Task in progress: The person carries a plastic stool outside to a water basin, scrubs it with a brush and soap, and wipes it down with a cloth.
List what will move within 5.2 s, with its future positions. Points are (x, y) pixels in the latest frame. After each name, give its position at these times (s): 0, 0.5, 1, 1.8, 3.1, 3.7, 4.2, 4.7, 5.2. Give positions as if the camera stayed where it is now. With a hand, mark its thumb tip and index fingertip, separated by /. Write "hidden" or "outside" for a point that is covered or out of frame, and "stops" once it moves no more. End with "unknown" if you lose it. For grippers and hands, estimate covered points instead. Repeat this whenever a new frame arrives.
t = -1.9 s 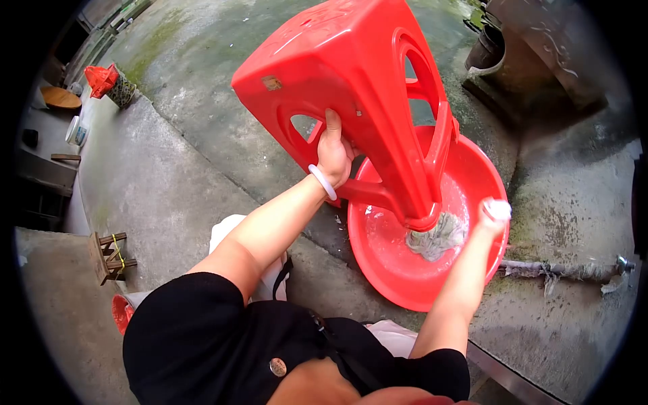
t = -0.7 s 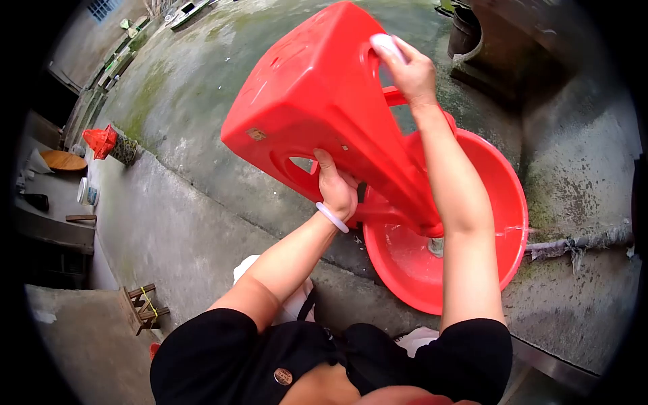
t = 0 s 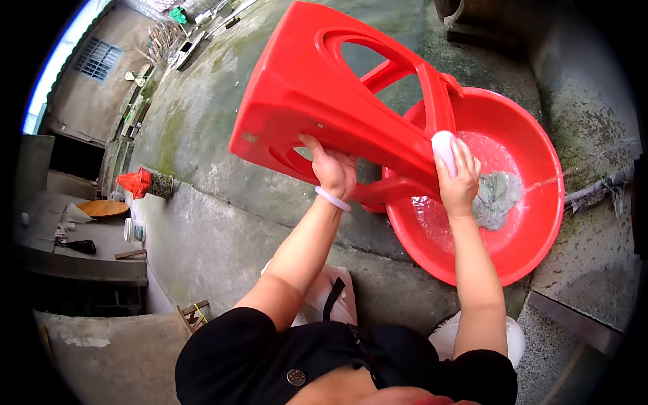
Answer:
red plastic stool: (344, 111) (349, 130) (354, 132) (396, 132) (398, 116) (424, 124) (434, 136) (420, 130) (398, 121)
pale pink scrub brush: (444, 151) (474, 176) (557, 190) hidden (471, 168) (452, 203) (440, 222) (467, 192) (452, 207)
left hand: (299, 137)/(327, 114) (254, 169)/(272, 177) (248, 144)/(263, 133) (275, 118)/(297, 108) (323, 126)/(349, 103) (395, 151)/(409, 125) (401, 147)/(422, 122) (376, 129)/(402, 107) (331, 90)/(359, 75)
right hand: (440, 155)/(455, 139) (473, 166)/(480, 163) (572, 188)/(565, 178) (496, 172)/(501, 175) (468, 168)/(482, 149) (483, 155)/(490, 144) (458, 213)/(454, 206) (459, 191)/(475, 185) (457, 201)/(471, 198)

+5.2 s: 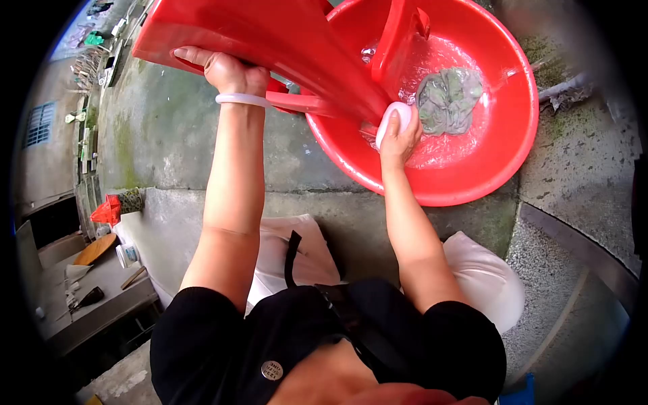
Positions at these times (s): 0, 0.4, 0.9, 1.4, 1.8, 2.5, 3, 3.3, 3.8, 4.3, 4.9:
red plastic stool: (283, 46) (285, 49) (227, 22) (220, 39) (232, 66) (290, 72) (259, 45) (224, 76) (235, 68) (228, 103) (238, 102)
pale pink scrub brush: (394, 122) (382, 111) outside (261, 37) (329, 81) (429, 117) (530, 47) outside (446, 39) (466, 59) (483, 81)
left hand: (174, 56)/(217, 20) (164, 57)/(207, 25) (165, 69)/(213, 31) (167, 80)/(212, 38) (164, 84)/(216, 28) (171, 81)/(207, 37) (167, 103)/(208, 58) (163, 165)/(195, 109) (172, 167)/(203, 117) (152, 177)/(188, 113) (166, 164)/(196, 112)
right hand: (398, 113)/(415, 106) (378, 102)/(406, 93) outside (242, 38)/outside (303, 76)/(359, 53) (431, 107)/(453, 106) (541, 46)/(534, 41) outside (441, 25)/(463, 21) unknown

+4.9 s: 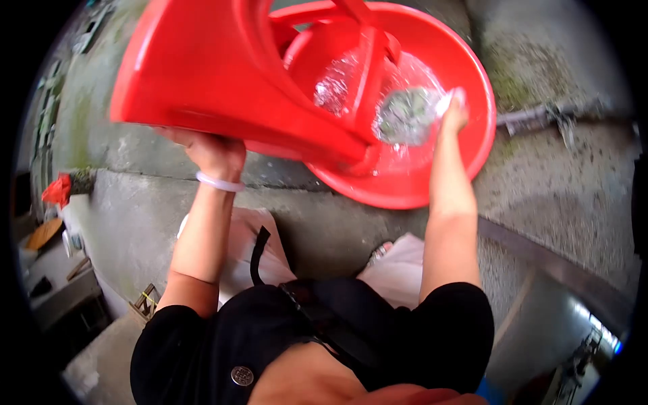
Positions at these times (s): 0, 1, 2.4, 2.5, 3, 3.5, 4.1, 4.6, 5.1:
red plastic stool: (238, 81) (243, 71) (237, 64) (243, 57) (234, 53) (219, 59) (209, 52) (211, 94) (257, 114)
pale pink scrub brush: (449, 102) (386, 60) (392, 43) (385, 36) (414, 91) (334, 2) outside outside (364, 133)
left hand: (156, 127)/(190, 83) (182, 113)/(208, 89) (187, 132)/(214, 107) (182, 131)/(210, 104) (172, 139)/(202, 101) (162, 147)/(197, 97) (155, 141)/(189, 91) (154, 132)/(190, 83) (160, 110)/(196, 65)
right hand: (455, 96)/(455, 99) (383, 55)/(399, 45) (389, 39)/(396, 34) (379, 24)/(384, 22) (407, 92)/(419, 89) (333, 8)/outside outside outside (358, 122)/(379, 114)

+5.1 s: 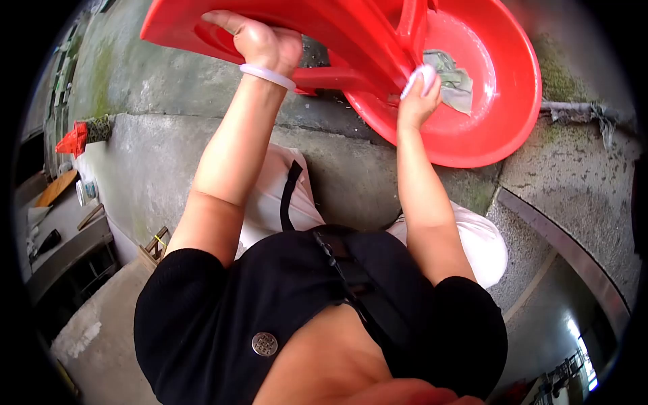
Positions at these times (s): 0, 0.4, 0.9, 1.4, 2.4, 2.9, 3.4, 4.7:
red plastic stool: (319, 35) (329, 31) (419, 46) (453, 21) hidden hidden hidden (413, 58)
pale pink scrub brush: (419, 81) (416, 104) (463, 102) (421, 126) hidden hidden hidden (523, 72)
left hand: (208, 18)/outside (215, 3)/outside outside unknown
right hand: (415, 69)/(436, 67) (412, 102)/(430, 99) (472, 95)/(467, 101) (421, 109)/(420, 109) unknown

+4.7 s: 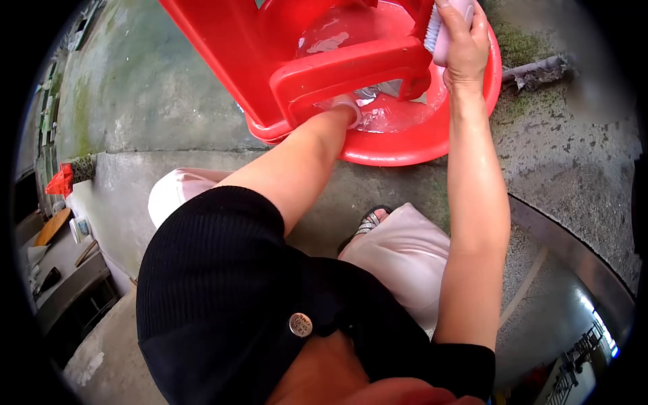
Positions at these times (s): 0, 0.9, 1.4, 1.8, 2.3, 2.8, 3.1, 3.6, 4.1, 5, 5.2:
red plastic stool: (299, 56) outside outside (260, 37) (127, 10) outside outside outside outside outside outside
pale pink scrub brush: (447, 28) (450, 27) outside (440, 82) (409, 93) (384, 94) (376, 11) hidden hidden outside (403, 0)
right hand: (443, 3)/outside (456, 5)/(470, 6) outside (461, 69)/(453, 70) (411, 82)/(425, 94) (368, 102)/(386, 89) (372, 6)/(395, 6) unknown

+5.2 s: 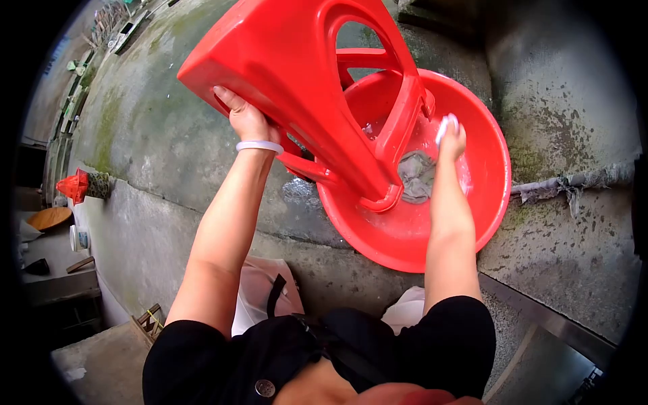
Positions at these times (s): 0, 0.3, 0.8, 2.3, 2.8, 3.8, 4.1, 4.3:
red plastic stool: (314, 91) (322, 101) (306, 105) (302, 108) (295, 113) (287, 102) (293, 121) (295, 126)
pale pink scrub brush: (447, 129) (415, 209) (367, 80) (379, 125) (386, 103) (372, 49) (398, 91) (378, 152)
left hand: (215, 89)/(245, 74) (219, 85)/(241, 69) (214, 84)/(241, 71) (213, 103)/(244, 81) (207, 111)/(233, 86) stops
right hand: (448, 122)/(456, 126) (414, 210)/(427, 208) (369, 81)/(388, 56) (379, 126)/(382, 109) (383, 109)/(388, 94) (361, 62)/(378, 43) (393, 96)/(397, 81) (377, 144)/(394, 130)

